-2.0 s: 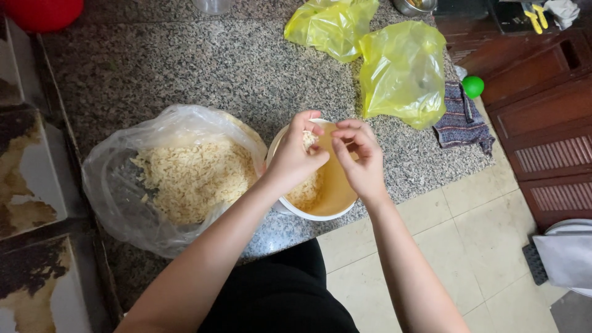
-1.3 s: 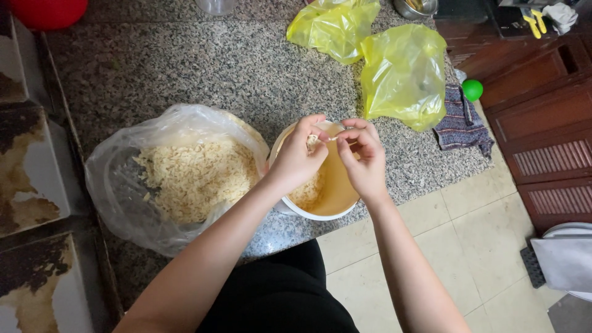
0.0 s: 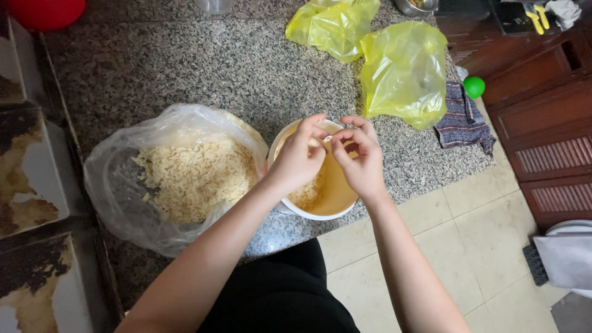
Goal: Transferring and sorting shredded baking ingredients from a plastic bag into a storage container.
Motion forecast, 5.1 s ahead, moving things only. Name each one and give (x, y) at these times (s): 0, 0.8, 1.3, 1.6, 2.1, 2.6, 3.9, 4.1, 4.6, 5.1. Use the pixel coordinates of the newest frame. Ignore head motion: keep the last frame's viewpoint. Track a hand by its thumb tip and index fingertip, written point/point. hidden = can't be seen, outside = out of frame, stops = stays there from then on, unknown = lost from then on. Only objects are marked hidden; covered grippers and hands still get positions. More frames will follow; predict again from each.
left hand: (320, 151)/(325, 116) (330, 143)/(326, 140) (325, 136)/(324, 134) (331, 138)/(329, 135) (329, 136)/(331, 133) (319, 155)/(326, 111) (323, 139)/(325, 119) (323, 138)/(324, 117) (322, 135)/(322, 116) (323, 137)/(319, 115)
right hand: (333, 141)/(333, 139) (333, 144)/(334, 142) (358, 137)/(356, 136) (336, 141)/(336, 135) (348, 137)/(351, 132) (333, 141)/(332, 134) (331, 142)/(332, 139) (345, 135)/(344, 138) (349, 134)/(343, 142) (357, 135)/(352, 138)

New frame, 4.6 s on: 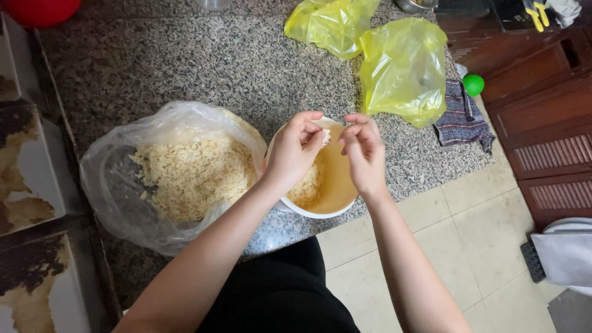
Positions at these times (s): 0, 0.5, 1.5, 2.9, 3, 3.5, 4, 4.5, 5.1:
left hand: (320, 134)/(319, 115) (321, 136)/(317, 114) (322, 134)/(318, 115) (330, 136)/(330, 131) (329, 137)/(330, 131) (327, 135)/(326, 131) (316, 134)/(329, 122) (315, 142)/(323, 107) (330, 139)/(325, 136)
right hand: (347, 133)/(341, 141) (355, 133)/(350, 137) (335, 140)/(336, 139) (340, 136)/(339, 135) (335, 139)/(336, 139) (354, 132)/(349, 137) (336, 136)/(337, 133) (328, 144)/(330, 139) (332, 141)/(333, 138)

